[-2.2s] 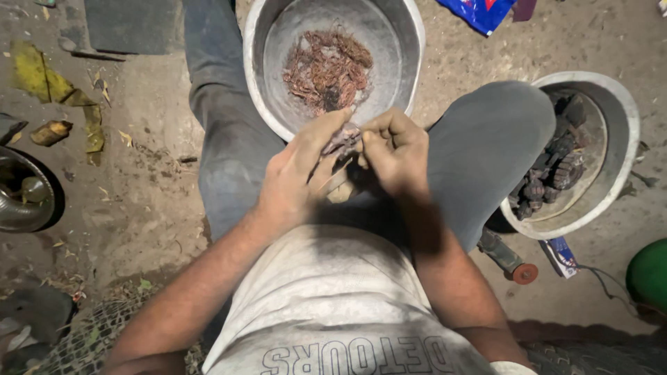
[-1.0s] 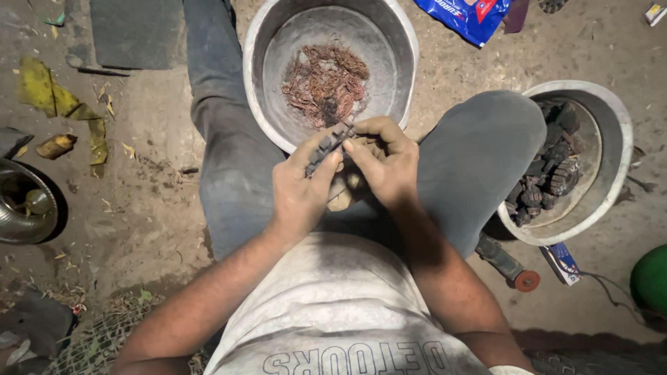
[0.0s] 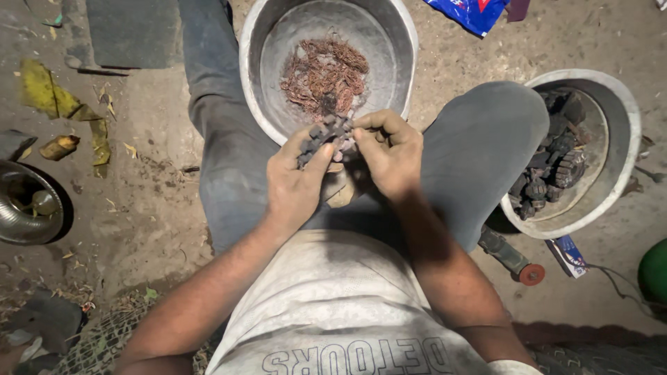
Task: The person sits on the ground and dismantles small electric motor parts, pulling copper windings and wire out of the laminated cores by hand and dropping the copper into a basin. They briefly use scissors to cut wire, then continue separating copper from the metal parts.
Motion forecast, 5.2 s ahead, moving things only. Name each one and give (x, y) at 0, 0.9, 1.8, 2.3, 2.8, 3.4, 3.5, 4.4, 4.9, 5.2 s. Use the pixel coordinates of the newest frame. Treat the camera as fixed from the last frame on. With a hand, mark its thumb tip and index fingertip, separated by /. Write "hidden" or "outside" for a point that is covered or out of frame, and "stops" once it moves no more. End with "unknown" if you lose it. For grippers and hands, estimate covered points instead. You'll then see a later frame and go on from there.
toothed round metal stator core: (327, 142) (327, 149) (324, 158) (328, 159) (323, 142) (332, 145) (331, 149) (326, 163) (323, 170) (325, 154)
left hand: (329, 149)/(327, 126) (324, 151)/(331, 133) (329, 157)/(328, 140) (332, 156)/(331, 142) (329, 134)/(329, 122) (322, 149)/(332, 131) (318, 153)/(333, 135) (320, 158)/(328, 145) (325, 164)/(335, 142) (333, 146)/(332, 123)
right hand: (357, 130)/(357, 127) (363, 152)/(344, 145) (356, 160)/(344, 163) (357, 165)/(355, 170) (366, 151)/(346, 142) (352, 148)/(353, 136) (356, 156)/(355, 141) (350, 177)/(353, 176) (355, 167)/(360, 157) (360, 147)/(364, 142)

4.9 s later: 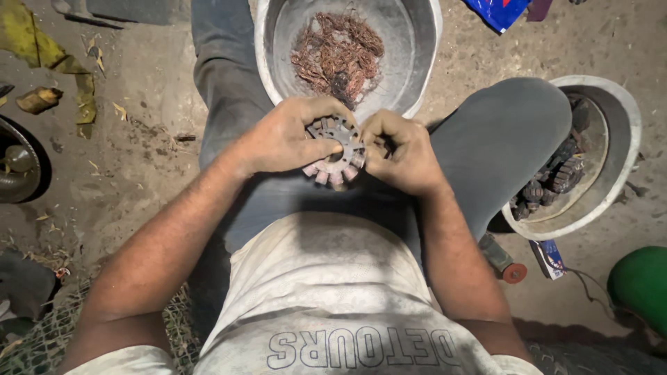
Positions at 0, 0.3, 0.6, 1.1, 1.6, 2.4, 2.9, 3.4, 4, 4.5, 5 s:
toothed round metal stator core: (333, 152) (336, 135) (335, 132) (328, 124) (339, 133) (340, 135) (338, 127) (327, 117) (334, 128) (338, 140) (327, 123)
left hand: (337, 145)/(349, 124) (347, 127)/(349, 103) (344, 124)/(339, 100) (332, 114)/(326, 95) (341, 131)/(338, 110) (344, 129)/(343, 107) (341, 124)/(339, 102) (327, 112)/(325, 90) (338, 126)/(340, 103) (338, 131)/(343, 111) (322, 112)/(323, 88)
right hand: (366, 152)/(371, 142) (372, 132)/(376, 127) (372, 128)/(372, 123) (359, 120)/(363, 112) (367, 124)/(366, 105) (376, 126)/(374, 126) (387, 126)/(388, 127) (387, 115)/(388, 119) (376, 124)/(375, 119) (367, 120)/(363, 129) (367, 127)/(362, 128)

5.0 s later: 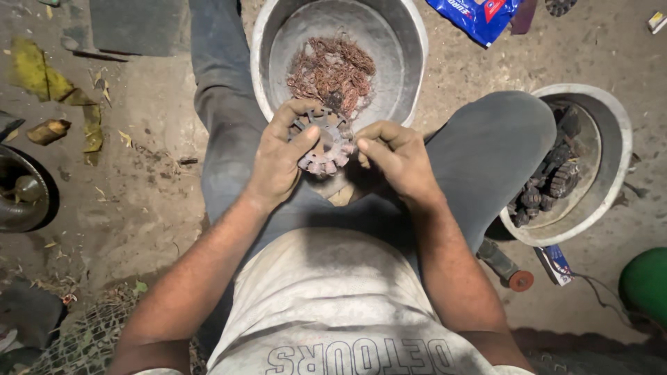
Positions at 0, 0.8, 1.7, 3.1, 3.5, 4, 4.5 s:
toothed round metal stator core: (322, 141) (311, 144) (284, 107) (226, 91) (295, 119) (286, 111) (280, 134)
thin copper wire strand: (354, 141) (374, 121) (435, 92) hidden (329, 113) (341, 114) (372, 84)
left hand: (317, 131)/(318, 109) (312, 132)/(315, 116) (283, 99)/(275, 81) (228, 81)/(217, 60) (294, 111)/(290, 87) (287, 99)/(282, 77) (280, 108)/(283, 90)
right hand: (362, 143)/(357, 144) (388, 122)/(384, 123) (452, 87)/(449, 88) (666, 50)/(651, 54) (345, 115)/(340, 92) (352, 109)/(352, 106) (381, 91)/(382, 89)

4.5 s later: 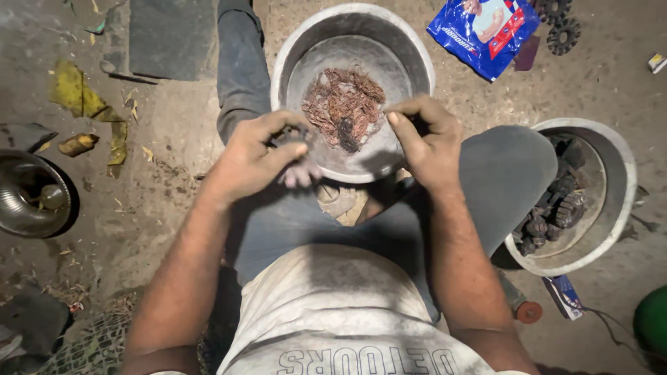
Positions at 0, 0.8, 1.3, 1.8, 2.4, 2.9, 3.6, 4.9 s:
toothed round metal stator core: (294, 155) (228, 115) (225, 171) (169, 109) (203, 182) (254, 140) (280, 138) (201, 101)
thin copper wire strand: (381, 112) (419, 99) (456, 105) (466, 104) (284, 172) (305, 161) (343, 142) (402, 91)
left hand: (295, 132)/(299, 115) (231, 112)/(231, 97) (225, 139)/(235, 123) (172, 104)/(177, 85) (196, 151)/(205, 134) (249, 131)/(246, 113) (281, 129)/(280, 112) (239, 93)/(234, 76)
right hand: (389, 119)/(390, 118) (432, 101)/(434, 98) (464, 91)/(465, 90) (491, 85)/(492, 89) (543, 85)/(545, 88) (419, 118)/(428, 89) (353, 138)/(350, 136) (405, 97)/(406, 91)

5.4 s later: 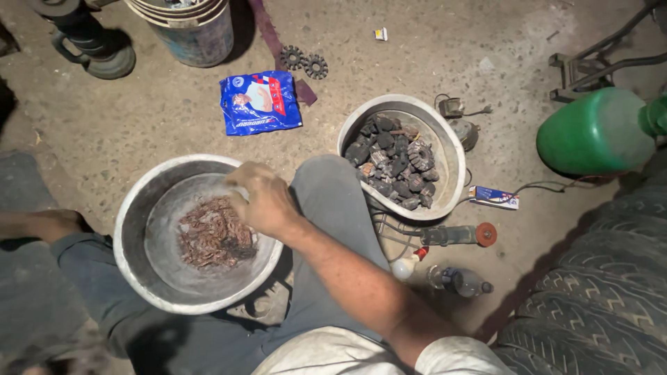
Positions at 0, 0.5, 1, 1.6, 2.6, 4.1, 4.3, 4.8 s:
toothed round metal stator core: (52, 370) (126, 332) (173, 301) (182, 298) (163, 323) (178, 300) (175, 299) (189, 306)
left hand: (117, 314)/(105, 305) (124, 322)/(106, 315) (169, 295)/(154, 285) (167, 289)/(156, 281) (161, 307)/(149, 300) (169, 287)/(154, 284) (159, 290)/(143, 286) (181, 290)/(172, 282)
right hand: (230, 193)/(224, 178) (257, 178)/(260, 159) (213, 270)/(201, 267) (224, 245)/(220, 245) (226, 233)/(207, 218) (228, 264)/(226, 262) (227, 266)/(227, 264) (209, 275)/(201, 271)

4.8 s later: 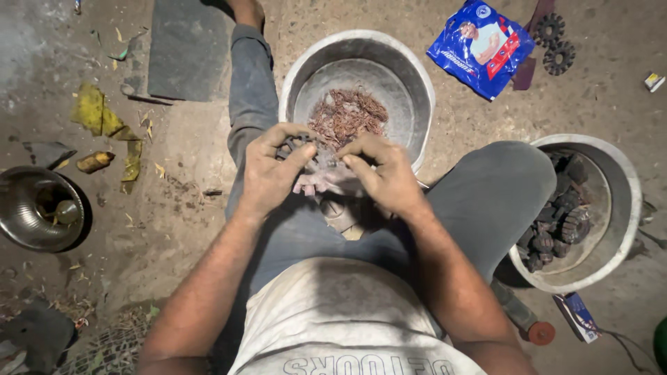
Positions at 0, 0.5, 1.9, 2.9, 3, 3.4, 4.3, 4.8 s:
right hand: (346, 158)/(342, 150) (352, 163)/(351, 160) (363, 159)/(362, 156) (348, 157)/(347, 152) (354, 157)/(353, 153) (363, 158)/(364, 157) (358, 159)/(358, 158) (375, 150)/(370, 132)

